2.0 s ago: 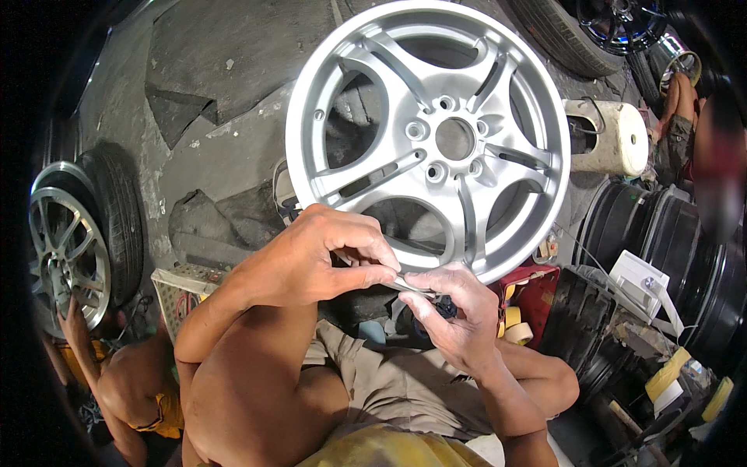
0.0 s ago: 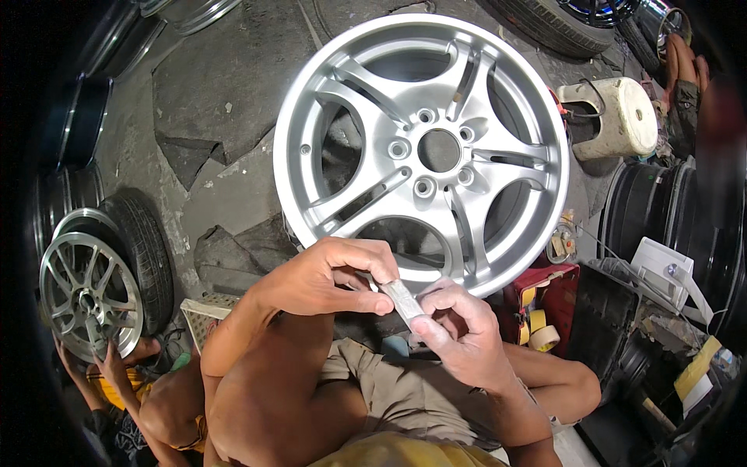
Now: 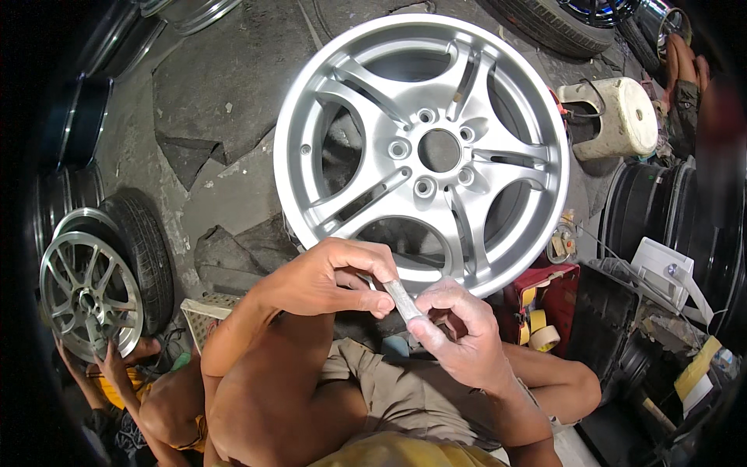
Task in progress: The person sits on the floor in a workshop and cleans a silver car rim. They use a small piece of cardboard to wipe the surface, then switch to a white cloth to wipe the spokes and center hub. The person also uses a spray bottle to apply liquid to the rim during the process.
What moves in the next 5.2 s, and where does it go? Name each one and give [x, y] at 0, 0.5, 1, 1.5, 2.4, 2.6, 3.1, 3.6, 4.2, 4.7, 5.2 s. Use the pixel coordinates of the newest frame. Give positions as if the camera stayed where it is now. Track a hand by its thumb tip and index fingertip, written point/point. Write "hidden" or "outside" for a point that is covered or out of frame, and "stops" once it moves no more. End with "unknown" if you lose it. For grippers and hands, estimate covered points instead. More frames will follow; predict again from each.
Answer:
small folded piece of grey sandpaper: [404, 301] [411, 321] [465, 222] [461, 215] [455, 194] [456, 193] [460, 199] [461, 209] [454, 205] [450, 191] [453, 201]
left hand: [385, 308]/[391, 297] [385, 314]/[400, 305] [272, 201]/[278, 207] [265, 204]/[271, 213] [261, 204]/[268, 214] [253, 200]/[260, 210] [241, 197]/[249, 204] [249, 195]/[256, 198] [252, 200]/[256, 206] stops
right hand: [409, 329]/[413, 313] [406, 341]/[410, 316] [466, 233]/[467, 212] [464, 224]/[461, 212] [464, 218]/[458, 196] [465, 222]/[461, 197] [469, 222]/[464, 199] [468, 219]/[462, 205] [464, 223]/[458, 216] [462, 212]/[456, 203] [463, 223]/[458, 213]

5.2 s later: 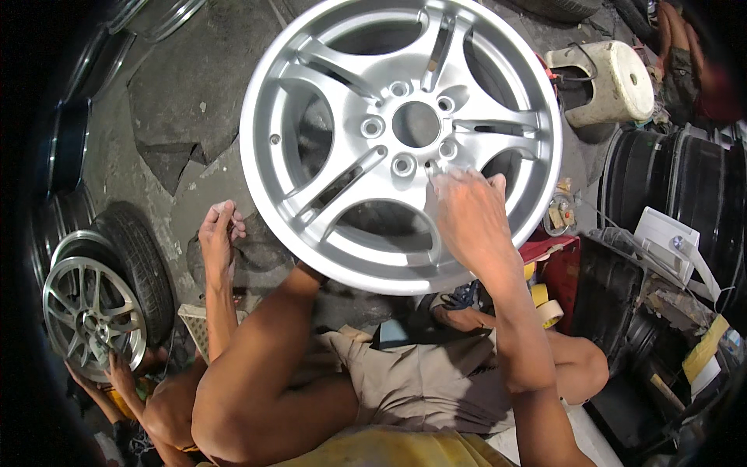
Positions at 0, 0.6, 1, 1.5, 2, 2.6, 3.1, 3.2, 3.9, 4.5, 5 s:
small folded piece of grey sandpaper: [435, 179] [435, 173] [441, 179] [441, 185] [442, 174] [438, 164] [458, 176] [449, 160] [510, 308] [495, 307] [469, 329]
left hand: [227, 203]/[234, 206] [234, 201]/[240, 205] [231, 203]/[238, 207] [228, 206]/[234, 209] [247, 201]/[254, 204] [297, 181]/[297, 189] [301, 175]/[300, 186] [302, 174]/[300, 185] [439, 210]/[407, 169] [465, 220]/[435, 169] [466, 206]/[433, 164]
right hand: [448, 201]/[442, 191] [436, 183]/[437, 191] [453, 193]/[447, 191] [453, 193]/[447, 185] [455, 196]/[448, 173] [446, 177]/[440, 160] [468, 185]/[463, 180] [461, 175]/[458, 173] [505, 315]/[508, 301] [485, 307]/[495, 300] [452, 332]/[470, 328]

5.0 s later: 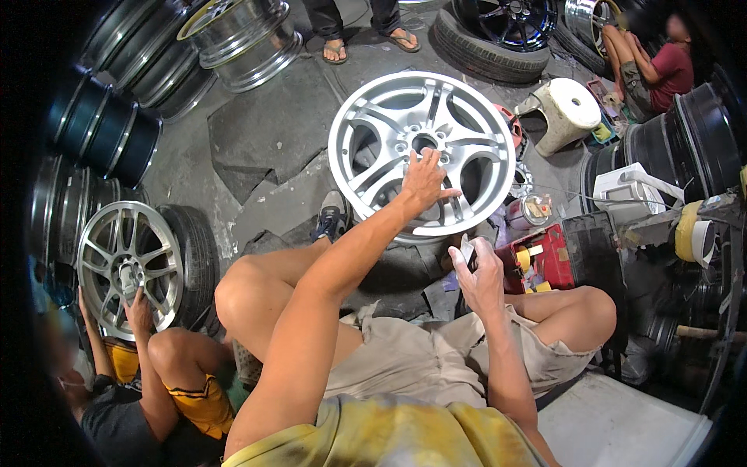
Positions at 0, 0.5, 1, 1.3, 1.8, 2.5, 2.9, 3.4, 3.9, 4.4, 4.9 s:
silver five-double-spoke car rim: [424, 151] [424, 151] [424, 151] [424, 151] [424, 151] [424, 151] [424, 152] [421, 162] [422, 184] stops
small folded piece of grey sandpaper: [468, 251] [506, 248] [514, 236] [512, 237] [502, 238] [493, 247] [492, 240] [487, 237] [533, 215] [437, 220] [435, 210]
left hand: [460, 196]/[437, 176] [477, 240]/[460, 213] [462, 466]/[478, 439] [488, 402]/[497, 381] [493, 326]/[494, 316] [412, 146]/[394, 150] [391, 153]/[373, 168] [389, 174]/[377, 196] [399, 162]/[388, 176] [318, 213]/[305, 219] [335, 221]/[306, 222]
right hand: [456, 251]/[470, 254] [496, 243]/[508, 255] [503, 235]/[514, 248] [503, 241]/[514, 251] [494, 242]/[505, 250] [486, 245]/[494, 250] [489, 242]/[488, 240] [486, 228]/[481, 224] [527, 210]/[532, 212] [431, 219]/[433, 213] [430, 216]/[434, 213]

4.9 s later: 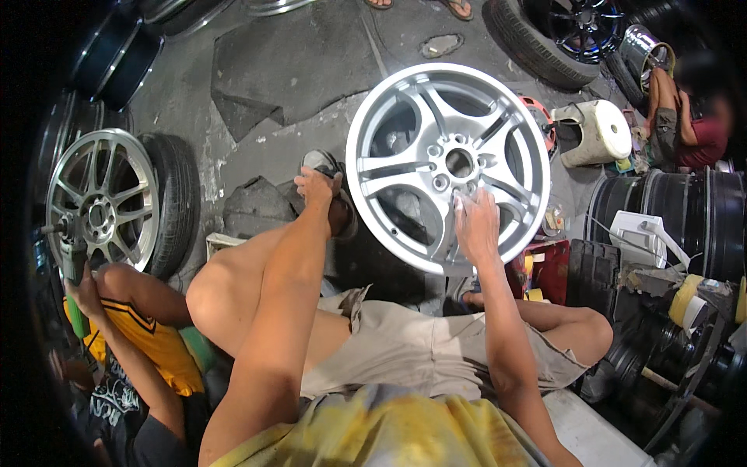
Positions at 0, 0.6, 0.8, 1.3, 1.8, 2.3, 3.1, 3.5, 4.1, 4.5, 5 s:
small folded piece of grey sandpaper: [462, 198] [458, 205] [461, 207] [458, 197] [454, 194] [455, 199] [455, 198] [461, 199] [450, 193] [446, 185] [467, 194]
left hand: [338, 178]/[305, 173] [339, 180]/[312, 171] [345, 180]/[318, 171] [339, 180]/[312, 172] [339, 180]/[313, 171] [343, 179]/[314, 170] [352, 178]/[316, 172] [353, 178]/[317, 171] [286, 96]/[286, 103] [505, 456]/[506, 449] [476, 352]/[478, 347]
right hand: [457, 204]/[459, 201] [453, 208]/[456, 204] [456, 207]/[460, 203] [454, 202]/[456, 206] [453, 190]/[457, 197] [450, 201]/[454, 200] [454, 197]/[460, 200] [459, 204]/[461, 198] [449, 202]/[451, 199] [442, 197]/[447, 196] [456, 202]/[461, 200]

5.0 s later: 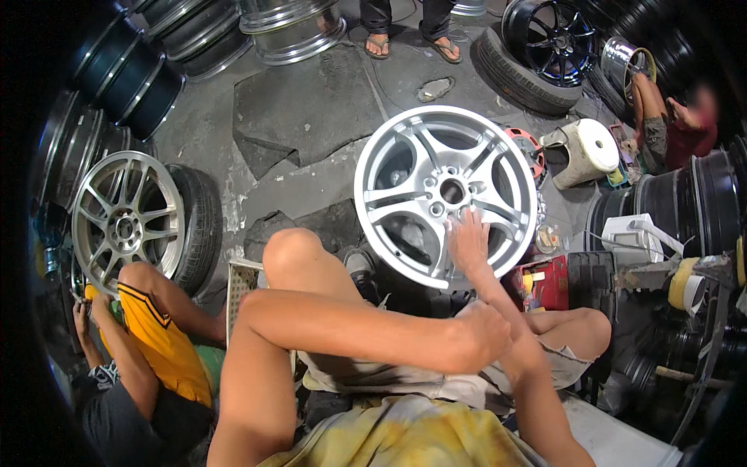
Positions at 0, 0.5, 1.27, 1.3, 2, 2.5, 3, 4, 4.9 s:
small folded piece of grey sandpaper: [456, 217] [450, 226] [450, 226] [450, 226] [449, 233] [448, 218] [450, 229] [461, 229] [453, 229]
left hand: [470, 351]/[472, 347] [444, 330]/[445, 326] [439, 328]/[441, 323] [440, 329]/[442, 323] [451, 329]/[451, 324] [453, 332]/[452, 327] [448, 326]/[446, 321] [442, 317]/[447, 311] [450, 322]/[449, 319]

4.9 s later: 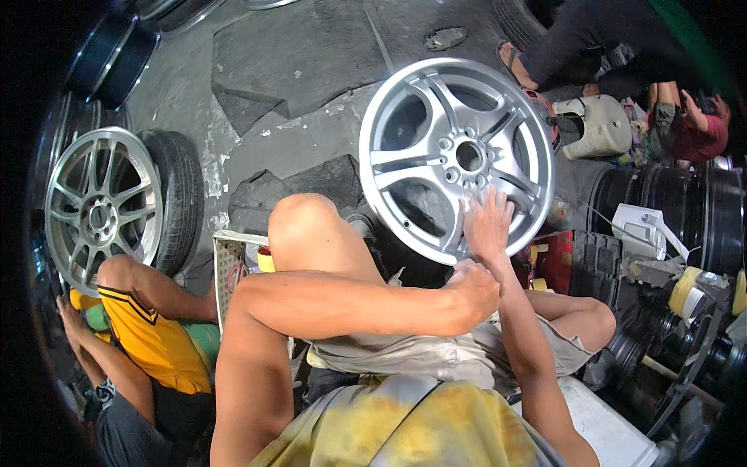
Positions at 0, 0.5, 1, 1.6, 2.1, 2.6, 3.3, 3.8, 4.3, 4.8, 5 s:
small folded piece of grey sandpaper: [473, 200] [481, 200] [473, 200] [494, 200] [506, 236] [542, 185] [493, 196] [467, 196] [464, 196] [466, 191] [464, 198]
left hand: [468, 304]/[466, 301] [468, 307]/[469, 299] [480, 303]/[483, 295] [450, 149]/[438, 143] [416, 129]/[393, 144] [446, 204]/[418, 208] [482, 103]/[456, 96] [467, 65]/[445, 64] [323, 16]/[327, 35] [339, 23]/[339, 43] [346, 25]/[344, 47]
right hand: [465, 207]/[471, 194] [476, 209]/[474, 194] [469, 198]/[475, 195] [487, 203]/[492, 206] [514, 225]/[503, 227] [535, 182]/[531, 182] [491, 185]/[502, 185] [462, 200]/[464, 191] [461, 204]/[466, 196] stops

